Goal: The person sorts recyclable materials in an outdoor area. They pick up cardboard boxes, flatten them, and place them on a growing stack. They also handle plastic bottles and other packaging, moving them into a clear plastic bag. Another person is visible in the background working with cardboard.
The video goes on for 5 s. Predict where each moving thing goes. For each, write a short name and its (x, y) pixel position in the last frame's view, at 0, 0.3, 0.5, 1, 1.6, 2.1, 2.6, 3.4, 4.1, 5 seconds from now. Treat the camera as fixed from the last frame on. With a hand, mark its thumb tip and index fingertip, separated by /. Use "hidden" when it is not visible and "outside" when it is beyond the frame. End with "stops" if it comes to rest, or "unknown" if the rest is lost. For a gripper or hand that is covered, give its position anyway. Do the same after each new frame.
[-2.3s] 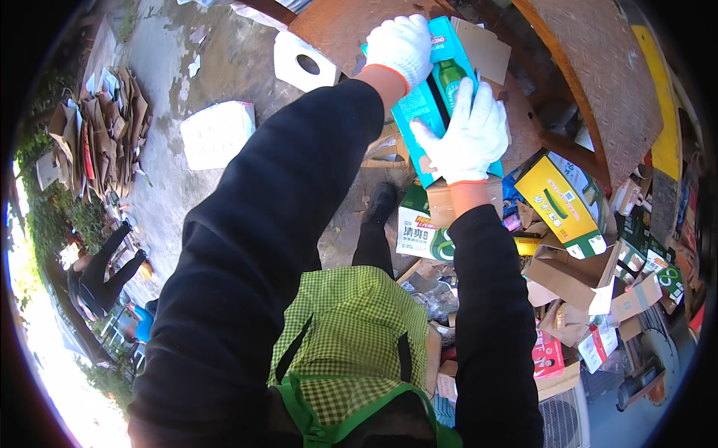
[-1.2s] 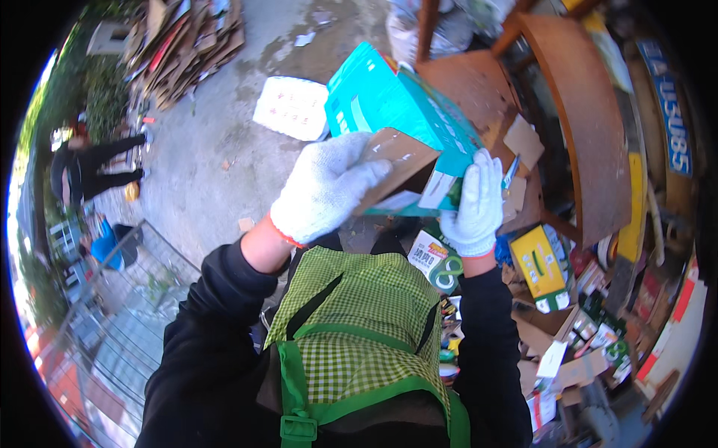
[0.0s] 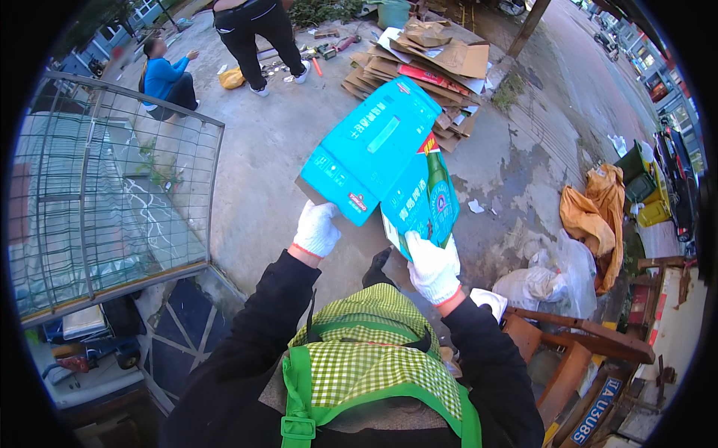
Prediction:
teal Tsingtao beer carton: (387, 162) (408, 139) (415, 128) (389, 86) (395, 50) (399, 52) (441, 40) (439, 69) (433, 84) (435, 70)
left hand: (338, 205)/(338, 181) (368, 146)/(376, 145) (365, 145)/(366, 142) (313, 110)/(325, 110) (344, 65)/(351, 63) (328, 63)/(314, 63) (404, 29)/(398, 32) (430, 65)/(435, 58) (424, 82)/(429, 75) (409, 80)/(424, 74)
right hand: (413, 256)/(412, 230) (408, 195)/(411, 173) (401, 176)/(401, 159) (482, 86)/(496, 98) (427, 52)/(428, 50) (431, 62)/(429, 59) (476, 47)/(475, 46) (444, 71)/(451, 66) (437, 90)/(443, 83) (442, 75)/(448, 69)

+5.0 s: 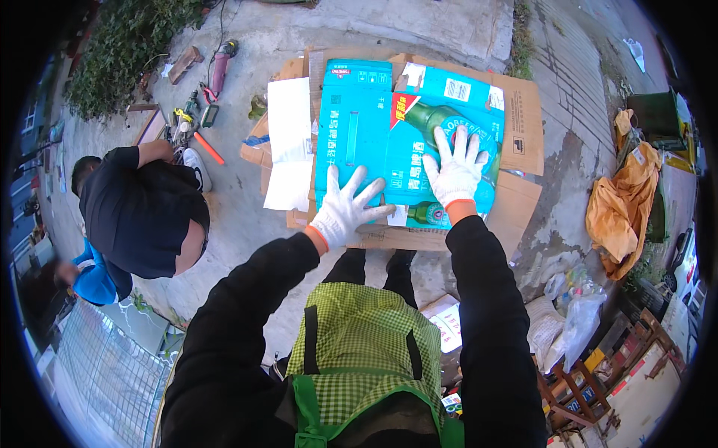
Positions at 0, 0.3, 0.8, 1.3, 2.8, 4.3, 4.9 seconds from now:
teal Tsingtao beer carton: (408, 143) (403, 130) (413, 138) (440, 171) stops
left hand: (364, 235)/(392, 206) (353, 219)/(384, 191) (377, 229)/(394, 190) (346, 216)/(350, 177) (451, 382)/(451, 371) (461, 404)/(457, 398) (457, 412)/(455, 410)
right hand: (428, 157)/(439, 129) (425, 154)/(438, 124) (439, 166)/(453, 134) (445, 311)/(467, 293) (394, 425)/(393, 422) (441, 414)/(442, 409) (436, 429)/(442, 426)

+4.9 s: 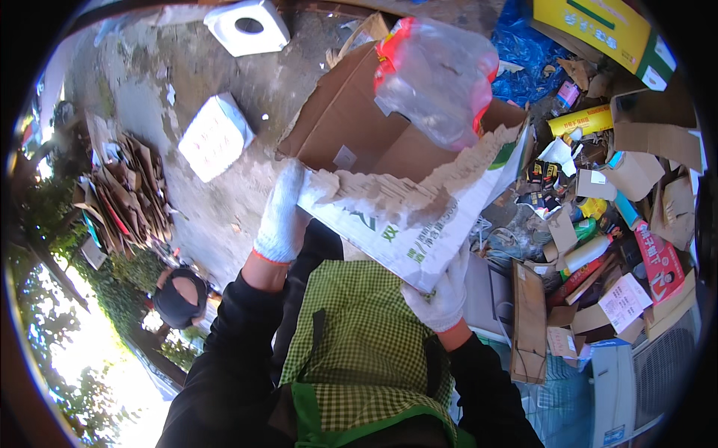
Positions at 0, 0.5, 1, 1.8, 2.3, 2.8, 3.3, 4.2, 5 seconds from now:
green, white and red beer carton: (398, 168) (277, 171) (246, 194) (332, 160) (321, 158) (318, 155) (334, 167) (337, 167) (326, 178)
clear plastic wrap with red print: (435, 81) (423, 92) (412, 103) stops
left hand: (303, 174)/(324, 173) (266, 214)/(287, 209) (274, 231)/(283, 232) (308, 156)/(303, 157) (330, 168)/(332, 128) (333, 154)/(316, 116) (328, 178)/(318, 170) (338, 166)/(348, 137) (307, 183)/(309, 161)
right hand: (410, 275)/(431, 244) (305, 288)/(299, 241) (334, 214)/(371, 156) (371, 149)/(390, 131) (356, 157)/(375, 136) (348, 161)/(373, 133) (341, 179)/(347, 155) (351, 173)/(373, 147) (348, 188)/(365, 159)

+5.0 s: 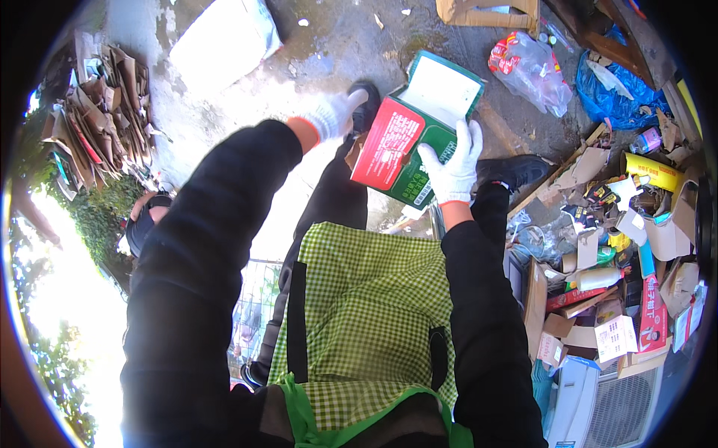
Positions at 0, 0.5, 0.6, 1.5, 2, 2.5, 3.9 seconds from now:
green, white and red beer carton: (417, 132) (433, 121) (431, 120) (271, 137) hidden hidden outside
left hand: (358, 121)/(366, 91) (411, 153)/(369, 118) (412, 150)/(375, 117) (360, 349)/(312, 317) outside (136, 431)/(112, 421) unknown
right hand: (421, 145)/(460, 117) (437, 144)/(482, 131) (430, 149)/(469, 135) (558, 326)/(569, 237) unknown

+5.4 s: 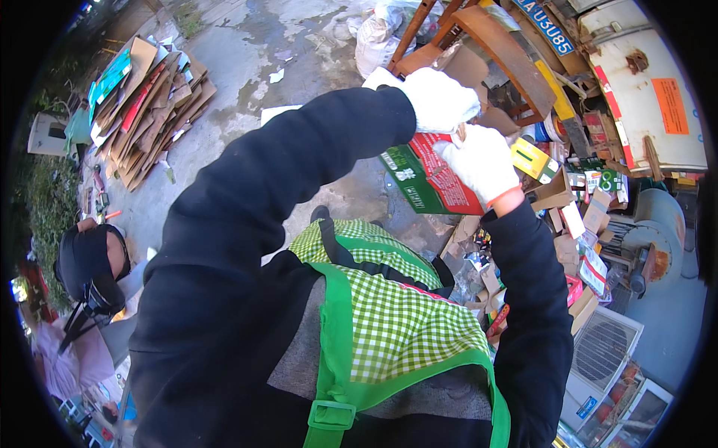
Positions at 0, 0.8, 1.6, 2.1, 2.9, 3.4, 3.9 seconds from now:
green, white and red beer carton: (438, 146) (439, 111) (479, 115) (440, 118) (299, 107) (193, 183) (122, 220)
torn red and white carton flap: hidden hidden (452, 190) (472, 171) (411, 124) (265, 142) (170, 77)
left hand: (464, 110)/(463, 103) (329, 52)/(334, 52) (434, 162)/(430, 144) (383, 136)/(385, 135) (271, 156)/(249, 139) (192, 223)/(178, 220) (136, 247)/(131, 249)
right hand: (438, 147)/(451, 142) (467, 187)/(478, 190) (437, 202)/(444, 206) (419, 210)/(430, 214) (450, 127)/(432, 122) (310, 125)/(308, 120) (192, 71)/(191, 67)

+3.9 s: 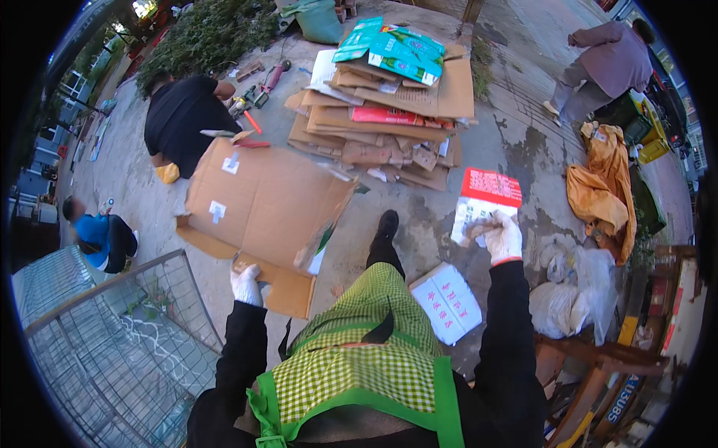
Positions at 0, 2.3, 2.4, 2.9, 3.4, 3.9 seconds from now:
green, white and red beer carton: (267, 213) (374, 55) (379, 62) (405, 64) (351, 88) (375, 92)
torn red and white carton flap: (486, 204) hidden hidden hidden (414, 32) (414, 32)
left hand: (257, 269)/(249, 256) (366, 109)/(374, 115) (383, 113)/(389, 119) (359, 114)/(366, 108) (315, 90)/(325, 87) (313, 61)/(340, 52)
right hand: (495, 214)/(499, 206) (437, 100)/(452, 91) (421, 108)/(433, 62) (417, 136)/(424, 143) (452, 114)/(437, 87) (546, 77)/(551, 70)

